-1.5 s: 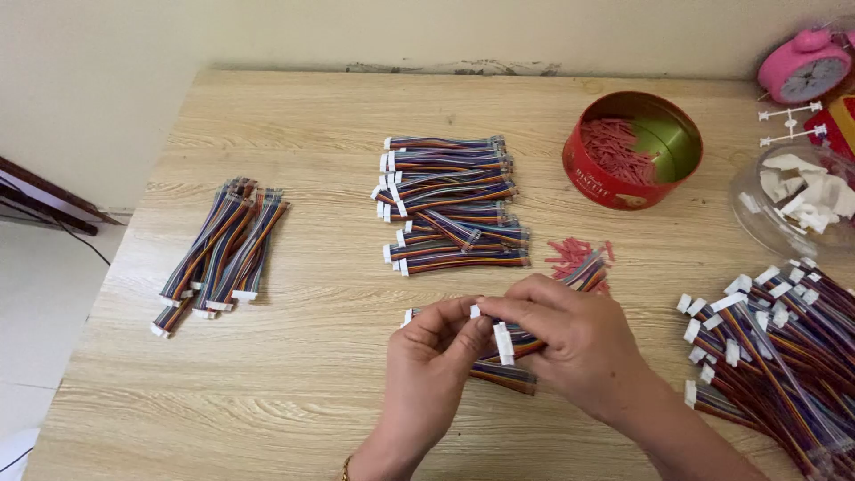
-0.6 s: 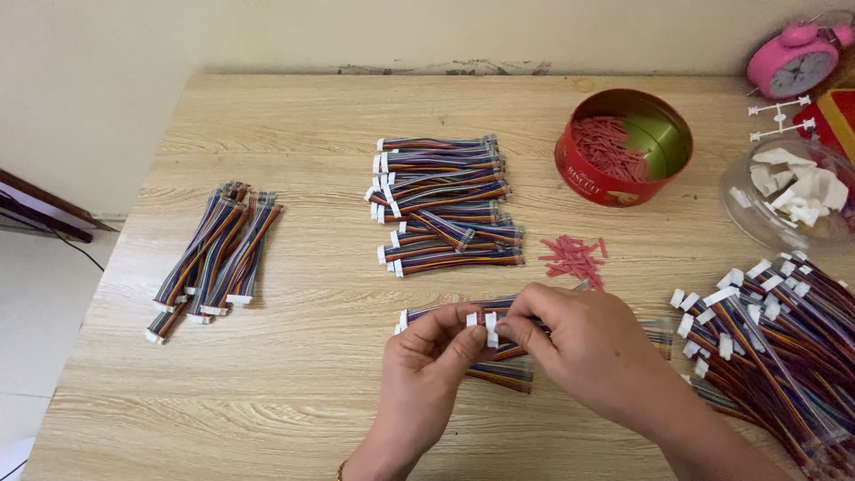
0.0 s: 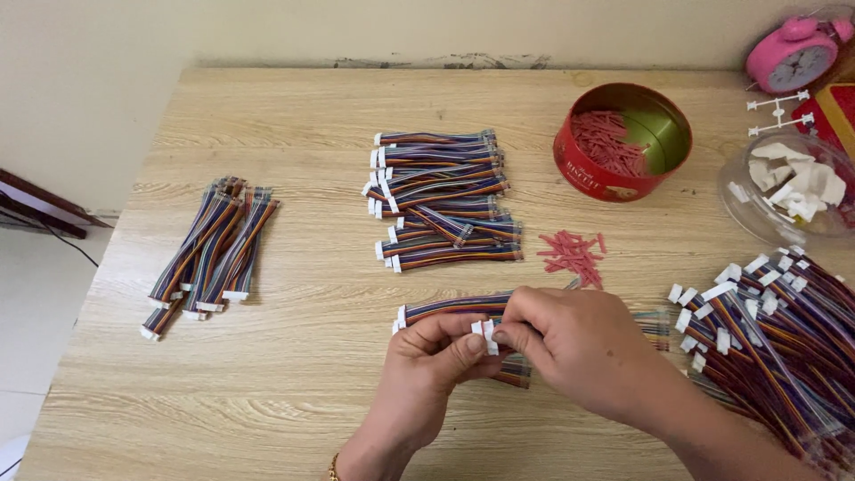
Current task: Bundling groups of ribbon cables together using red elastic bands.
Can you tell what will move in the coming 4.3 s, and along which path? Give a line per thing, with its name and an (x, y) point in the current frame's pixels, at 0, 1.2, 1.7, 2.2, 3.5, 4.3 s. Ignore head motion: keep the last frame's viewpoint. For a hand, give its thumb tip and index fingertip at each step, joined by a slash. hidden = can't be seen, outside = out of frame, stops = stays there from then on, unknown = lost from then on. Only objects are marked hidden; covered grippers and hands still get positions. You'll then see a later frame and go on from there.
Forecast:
rainbow ribbon cable with white connector: (524, 310) (543, 305) (531, 310) (532, 323) (530, 318) (538, 308)
rainbow ribbon cable with white connector: (574, 331) (555, 333) (578, 327) (575, 331) (569, 328) (568, 323)
left hand: (476, 338)/(482, 327) (472, 318)/(475, 315) (482, 330)/(488, 320) (476, 329)/(490, 327) (477, 321)/(490, 320) (466, 311)/(479, 310)
right hand: (502, 331)/(514, 324) (512, 348)/(521, 323) (501, 332)/(521, 323) (500, 336)/(512, 332) (501, 330)/(512, 327) (504, 330)/(520, 319)

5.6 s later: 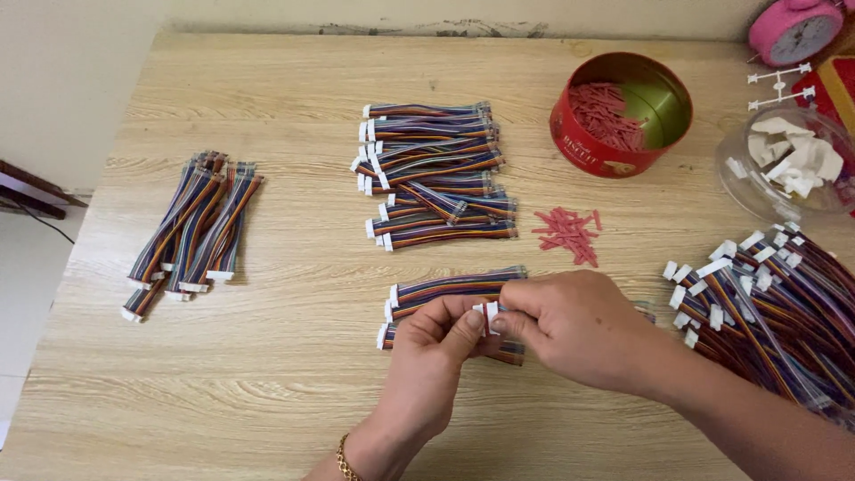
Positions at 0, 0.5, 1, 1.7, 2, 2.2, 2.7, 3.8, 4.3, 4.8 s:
rainbow ribbon cable with white connector: (528, 314) (528, 307) (529, 304) (487, 296) (452, 290) hidden hidden (456, 280) stops
rainbow ribbon cable with white connector: (572, 315) (569, 306) (568, 302) (571, 279) (555, 288) (523, 303) (506, 308) hidden (642, 258) (553, 209)
left hand: (478, 310)/(493, 315) (467, 305)/(483, 304) (470, 311)/(481, 308) (427, 293)/(442, 291) (408, 304)/(399, 282) (474, 298)/(478, 279) (453, 285)/(463, 300) (392, 178)/(384, 160) (370, 169)/(361, 166) (378, 179)/(369, 177)
right hand: (497, 325)/(520, 321) (485, 319)/(509, 315) (487, 322)/(508, 314) (520, 286)/(524, 279) (514, 297)/(514, 298) (488, 318)/(490, 309) (484, 318)/(497, 334) unknown

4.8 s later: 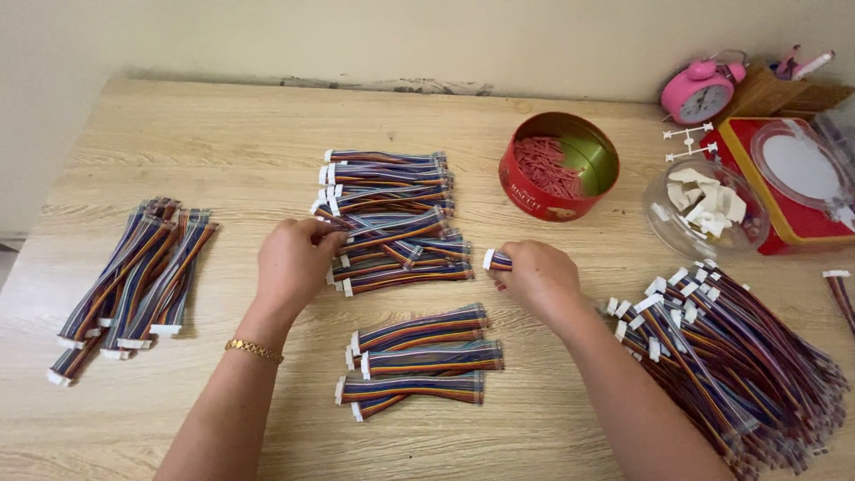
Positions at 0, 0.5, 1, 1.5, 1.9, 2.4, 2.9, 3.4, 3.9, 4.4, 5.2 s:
rainbow ribbon cable with white connector: (514, 263) (547, 254) (506, 366) (490, 379) (496, 384) (498, 388) (508, 384) (522, 380) (486, 385) (488, 384) (536, 362)
rainbow ribbon cable with white connector: (387, 230) (387, 264) (453, 306) (519, 354) (521, 364) (518, 363) (509, 365) (514, 363) (477, 364) (481, 367) (499, 338)
left hand: (343, 236)/(334, 233) (339, 297)/(340, 275) (387, 325)/(392, 299) (415, 354)/(404, 319) (429, 368)/(415, 330) (433, 368)/(419, 326) (424, 361)/(411, 324) (425, 375)/(401, 322) (422, 369)/(406, 344) (420, 365)/(411, 339) (420, 363)/(423, 342)
right hand: (495, 276)/(504, 274) (515, 261)/(523, 255) (462, 359)/(445, 324) (462, 396)/(436, 335) (490, 397)/(438, 349) (484, 396)/(439, 354) (460, 406)/(431, 354) (457, 408)/(431, 362) (451, 402)/(424, 358) (447, 401)/(418, 353) (456, 376)/(478, 368)

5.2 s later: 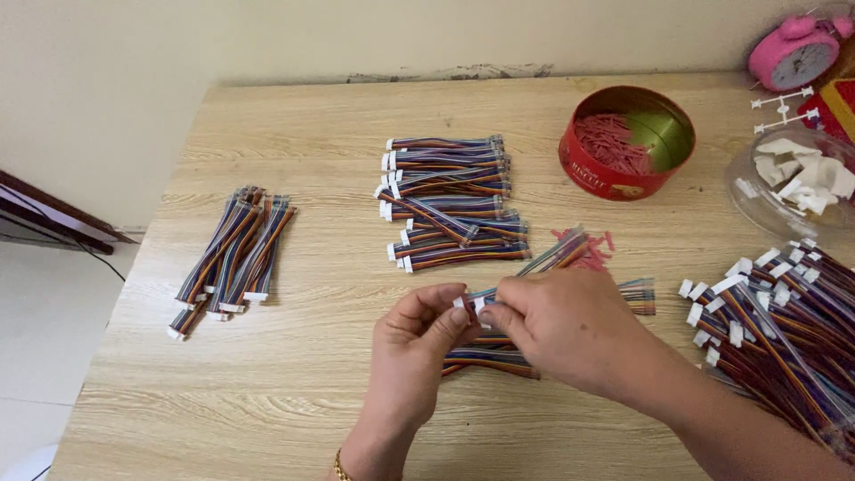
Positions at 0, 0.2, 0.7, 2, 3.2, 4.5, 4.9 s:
rainbow ribbon cable with white connector: (568, 305) (564, 306) (573, 312) (560, 312) (548, 312) stops
rainbow ribbon cable with white connector: (528, 271) (522, 282) (533, 284) (518, 302) (510, 300) (508, 293) (505, 295)
left hand: (460, 310)/(462, 293) (464, 318)/(468, 300) (469, 325)/(473, 307) (464, 323)/(475, 310) (457, 312)/(471, 301) (455, 327)/(468, 315) (462, 330)/(474, 317)
right hand: (492, 317)/(513, 313) (488, 327)/(508, 326) (493, 331)/(519, 332) (493, 326)/(512, 329) (476, 318)/(501, 320) (477, 333)/(504, 331) (479, 336)/(506, 336)

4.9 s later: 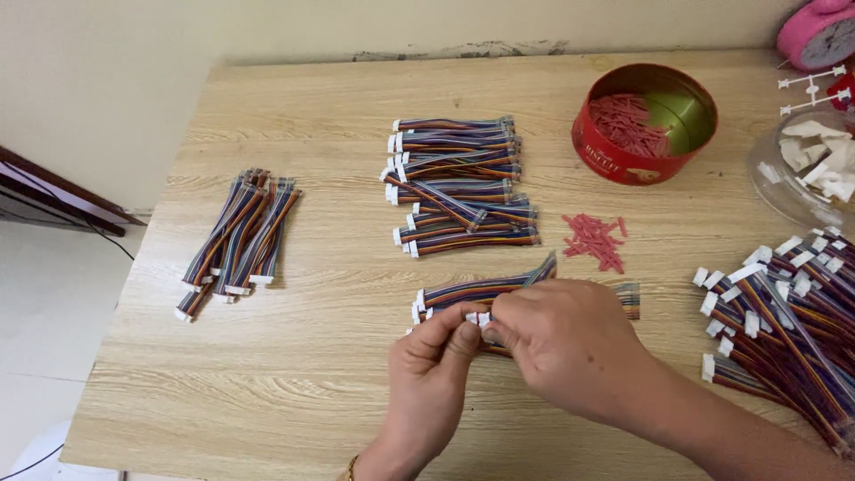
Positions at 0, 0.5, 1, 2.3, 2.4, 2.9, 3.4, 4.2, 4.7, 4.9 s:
rainbow ribbon cable with white connector: (561, 311) (567, 314) (558, 319) (570, 317) (570, 316) (562, 321) (567, 322) (523, 323) (481, 307) (491, 320)
rainbow ribbon cable with white connector: (518, 289) (523, 291) (519, 292) (527, 302) (527, 302) (517, 293) (519, 304) (499, 307) (470, 296) (470, 296)
left hand: (472, 324)/(485, 311) (459, 304)/(476, 292) (462, 302)/(475, 289) (470, 303)/(485, 298) (471, 304)/(487, 298) (473, 315)/(489, 307) (460, 307)/(477, 299) (487, 315)/(490, 307) (426, 299)/(423, 294) (416, 301)/(413, 297)
right hand: (491, 331)/(519, 332) (494, 314)/(518, 316) (488, 315)/(510, 320) (500, 314)/(527, 320) (499, 316)/(526, 321) (494, 321)/(522, 326) (505, 318)/(524, 319) (505, 332)/(508, 328) (487, 311)/(494, 305) (447, 269)/(447, 255)

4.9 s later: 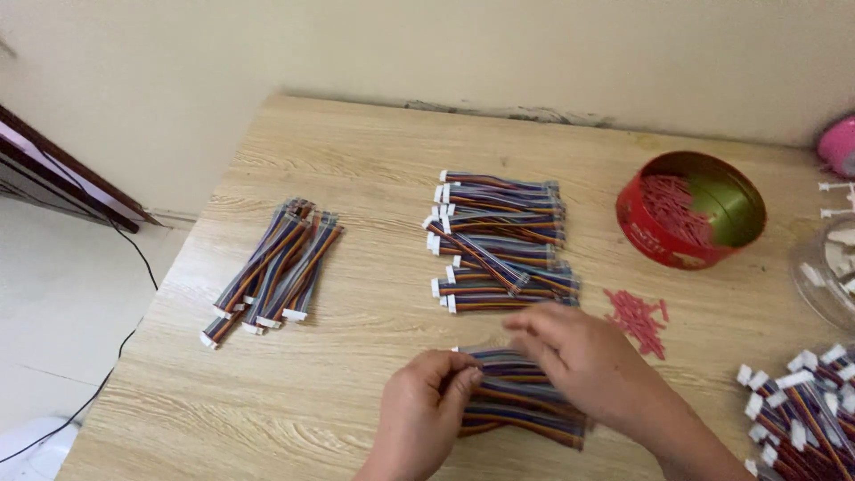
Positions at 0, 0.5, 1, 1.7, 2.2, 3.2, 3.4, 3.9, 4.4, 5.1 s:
rainbow ribbon cable with white connector: (477, 255) (465, 243) (479, 245) (487, 274) (533, 354) (560, 341) (566, 335) (595, 356) (606, 370) (607, 403)
left hand: (471, 372)/(467, 365) (456, 404)/(451, 385) (462, 363)/(449, 354) (442, 341)/(432, 311) (459, 360)/(468, 347) (497, 370)/(503, 353) (500, 373)/(506, 355) (507, 381)/(509, 356) (516, 389)/(513, 365) (518, 398)/(511, 365)
right hand: (511, 346)/(508, 326) (469, 261)/(492, 248) (483, 264)/(496, 250) (504, 295)/(509, 295) (696, 350)/(700, 345) (641, 368)/(636, 351) (565, 410)/(543, 379) (549, 405)/(527, 376) (546, 416)/(542, 379) (540, 428)/(536, 391)

